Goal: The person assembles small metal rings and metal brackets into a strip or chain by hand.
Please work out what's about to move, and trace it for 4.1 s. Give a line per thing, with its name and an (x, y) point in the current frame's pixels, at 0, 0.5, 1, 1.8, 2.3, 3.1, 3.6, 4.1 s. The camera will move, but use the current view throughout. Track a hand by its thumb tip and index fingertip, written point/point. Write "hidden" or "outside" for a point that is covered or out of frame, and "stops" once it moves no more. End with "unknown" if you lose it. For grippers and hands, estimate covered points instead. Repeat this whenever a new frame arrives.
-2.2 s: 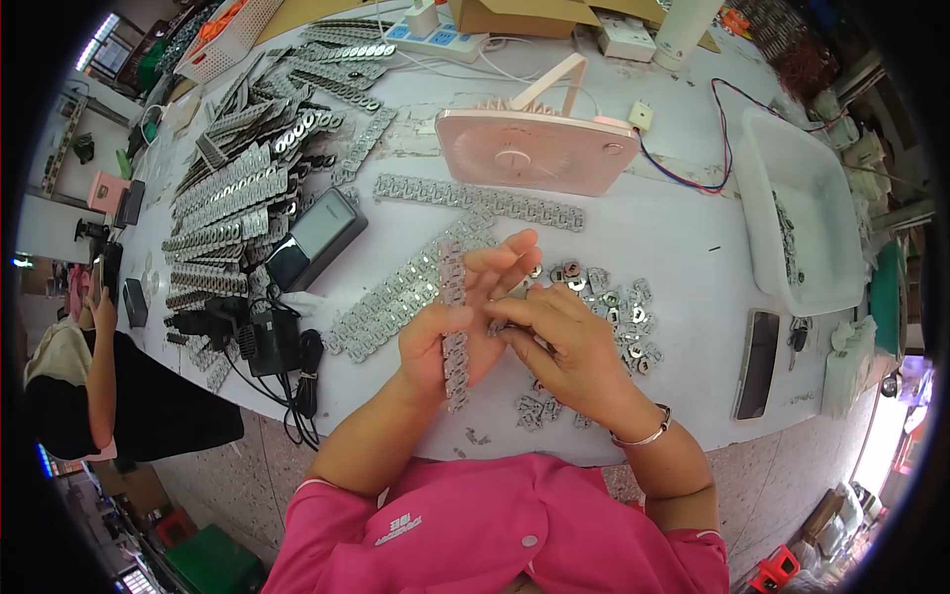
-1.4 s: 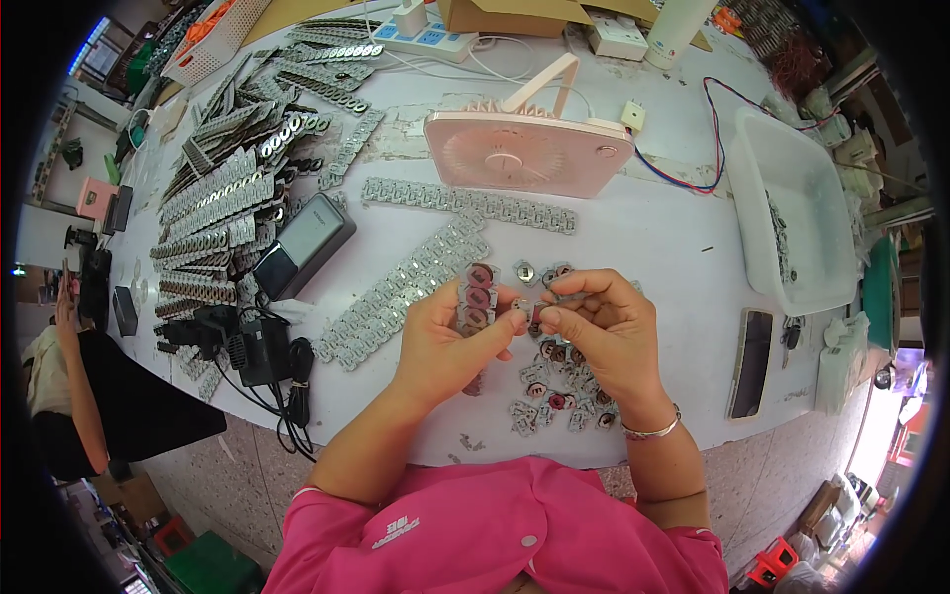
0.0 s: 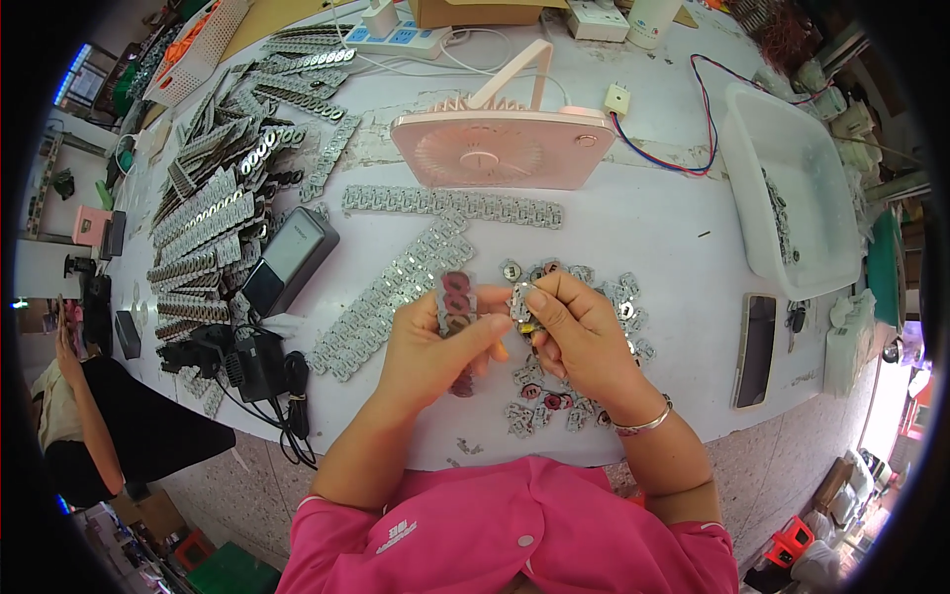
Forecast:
short metal bracket strip: (457, 327) (466, 327) (487, 336) (485, 331) (476, 338) (499, 322) (499, 300) (487, 305)
left hand: (501, 319)/(507, 297) (502, 325)/(492, 303) (509, 356)/(491, 306) (503, 349)/(509, 328) (484, 351)/(494, 332) (501, 340)/(502, 320) (490, 309)/(490, 287) (466, 324)/(474, 294)
right hand: (532, 293)/(524, 311) (532, 299)/(532, 313) (541, 305)/(538, 310) (542, 324)/(543, 325) (548, 328)/(550, 329) (535, 311)/(536, 317) (536, 306)/(541, 316) (533, 310)/(539, 294)

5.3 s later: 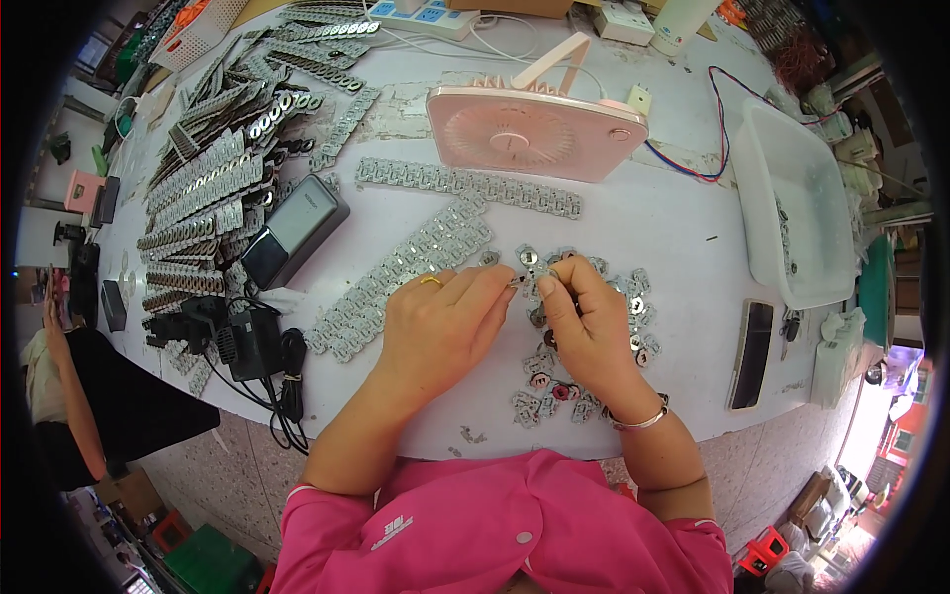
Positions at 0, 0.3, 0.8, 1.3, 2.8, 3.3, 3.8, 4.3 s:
short metal bracket strip: (512, 281) (510, 279) (474, 293) (478, 311) (464, 322) (519, 279) (474, 291) (478, 304)
left hand: (503, 292)/(505, 277) (503, 291)/(501, 273) (475, 302)/(482, 264) (486, 320)/(497, 289) (497, 297)/(505, 280) (498, 295)/(506, 276) (489, 293)/(488, 264) (499, 311)/(497, 296)
right hand: (542, 284)/(546, 291) (544, 286)/(545, 297) (546, 296)/(553, 295) (540, 314)/(546, 308) (551, 280)/(550, 292) (543, 279)/(540, 296) (547, 288)/(551, 281) (529, 312)/(528, 312)

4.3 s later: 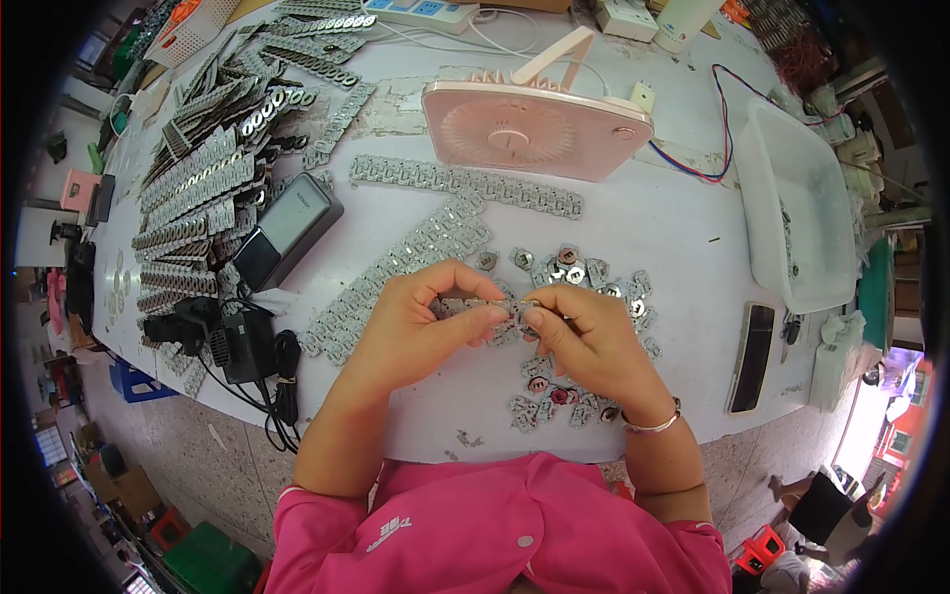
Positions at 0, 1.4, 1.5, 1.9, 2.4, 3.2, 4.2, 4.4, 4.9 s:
short metal bracket strip: (475, 307) (486, 292) (486, 297) (489, 301) (503, 285) (463, 209) (502, 249) (497, 247) (477, 251)
left hand: (496, 315)/(494, 299) (495, 295)/(499, 272) (496, 300)/(495, 279) (499, 304)/(493, 286) (520, 293)/(513, 276) (452, 228)/(449, 202) (481, 268)/(490, 246) (476, 268)/(485, 246) (469, 269)/(469, 239)
right hand: (527, 316)/(526, 315) (550, 294)/(551, 285) (540, 309)/(537, 298) (539, 306)/(534, 300) (543, 290)/(535, 288) (511, 183)/(504, 195) (522, 247)/(528, 260) (522, 246)/(526, 263) (538, 259)/(553, 255)

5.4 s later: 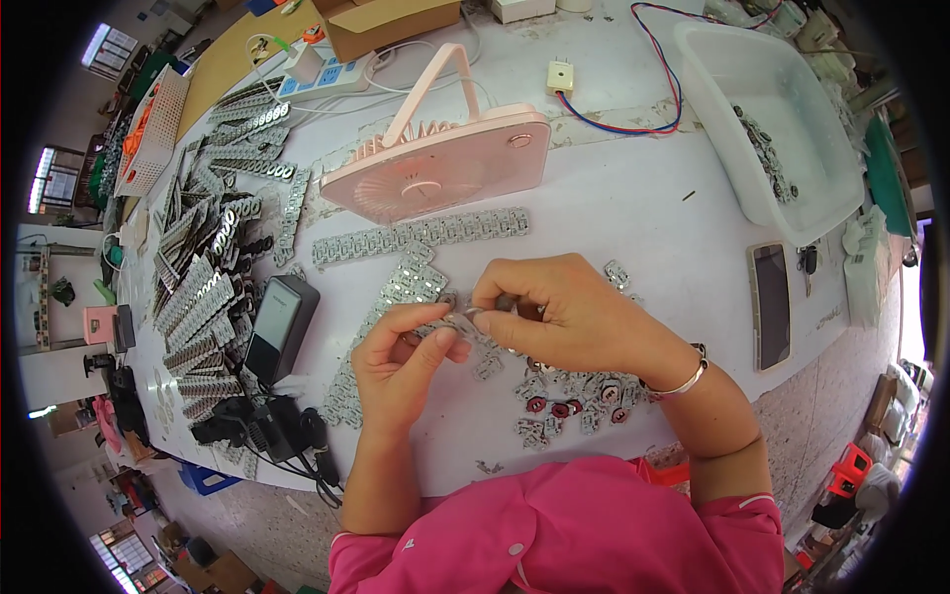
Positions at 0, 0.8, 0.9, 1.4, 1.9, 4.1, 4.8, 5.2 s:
short metal bracket strip: (442, 324) (463, 326) (460, 319) (460, 312) (468, 309) (472, 323) (480, 310) (473, 309)
left hand: (444, 335)/(436, 304) (463, 341)/(450, 328) (458, 337)/(449, 325) (454, 328)/(441, 314) (460, 329)/(448, 314) (458, 335)/(457, 319) (465, 333)/(460, 318) (459, 331)/(449, 314)
right hand: (491, 319)/(501, 312) (479, 308)/(493, 319) (480, 315)/(496, 320) (479, 310)/(487, 317) (486, 298)/(493, 308) (492, 332)/(502, 327) (492, 312)/(506, 318) (490, 308)/(502, 323)

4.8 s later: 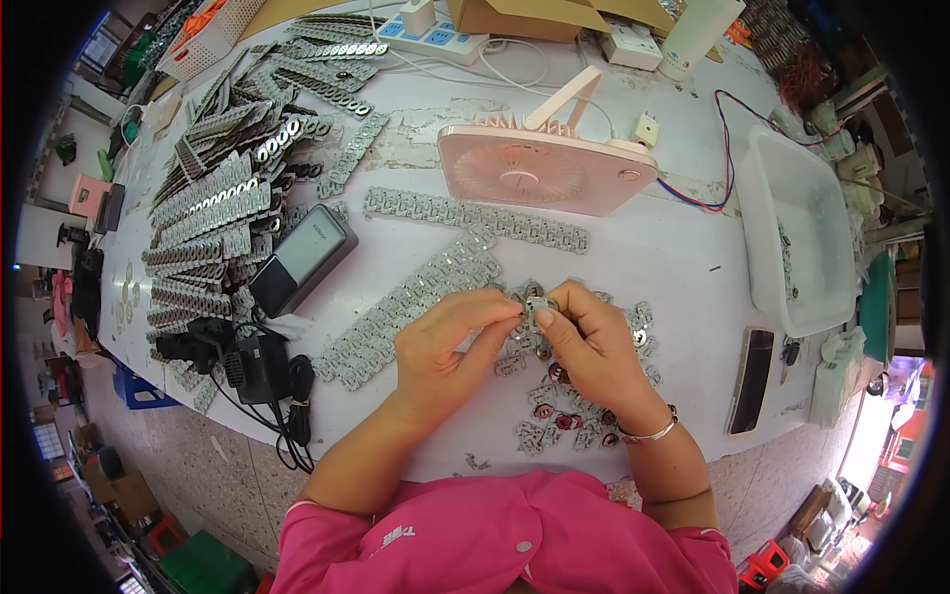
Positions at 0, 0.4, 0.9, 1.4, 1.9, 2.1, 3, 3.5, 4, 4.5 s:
short metal bracket strip: (528, 307) (524, 304) (515, 300) (515, 332) (528, 323) (535, 306) hidden hidden hidden hidden
long metal bracket strip: (410, 319) (410, 319) (410, 319) (410, 319) (410, 319) (410, 319) (451, 305) (465, 306) (491, 321) (499, 319)
long metal bracket strip: (396, 301) (396, 301) (396, 301) (396, 301) (396, 301) (396, 301) (354, 343) (361, 351) (392, 332) (405, 333)
left hand: (507, 325)/(514, 309) (504, 321)/(509, 302) (504, 313)/(507, 295) (495, 332)/(512, 312) (514, 324)/(528, 305) (514, 331)/(519, 304) (474, 315)/(462, 286) (462, 325)/(458, 293) (486, 339)/(488, 296) (517, 334)/(515, 274)
right hand: (539, 312)/(545, 323) (540, 308)/(541, 326) (551, 303)/(557, 299) (528, 329)/(521, 342) (539, 313)/(530, 329) (549, 298)/(540, 317) (560, 336)/(565, 331) (577, 324)/(584, 319) (566, 326)/(564, 303) (565, 309)/(563, 297)

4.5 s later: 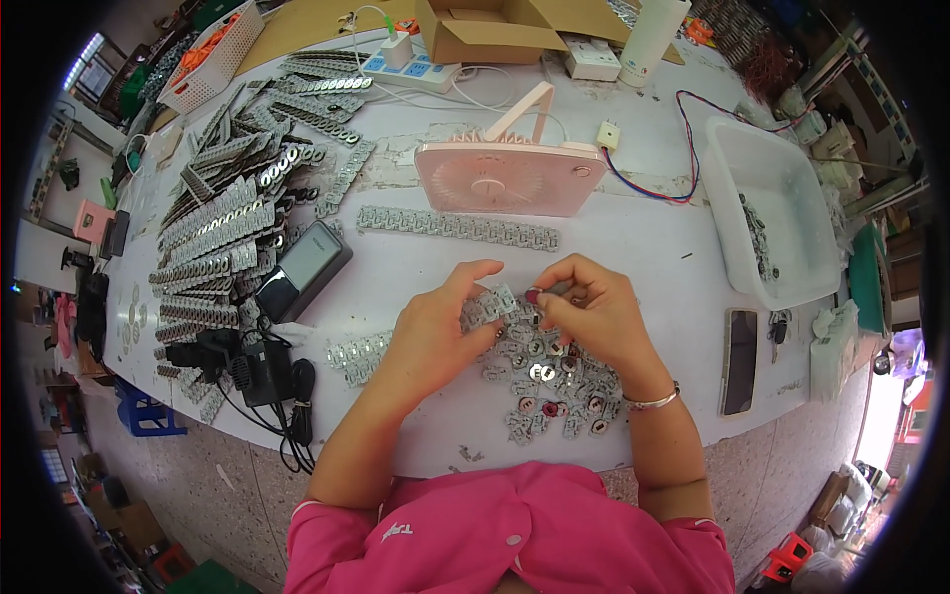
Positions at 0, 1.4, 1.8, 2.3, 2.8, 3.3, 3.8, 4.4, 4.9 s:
long metal bracket strip: (478, 312) (489, 346) (519, 298) (510, 301) (477, 324) (471, 335) (503, 307) (501, 290) (478, 323)
left hand: (499, 329)/(493, 275) (502, 361)/(504, 354) (504, 317)/(507, 297) (501, 313)/(509, 289) (497, 331)/(483, 324) (495, 349)/(489, 345) (503, 323)/(500, 306) (489, 318)/(501, 285) (493, 331)/(493, 316)
right hand: (540, 301)/(538, 292) (529, 334)/(532, 341) (539, 297)/(546, 302) (537, 293)/(539, 303) (541, 307)/(540, 304) (526, 332)/(531, 342) (531, 307)/(539, 313) stops

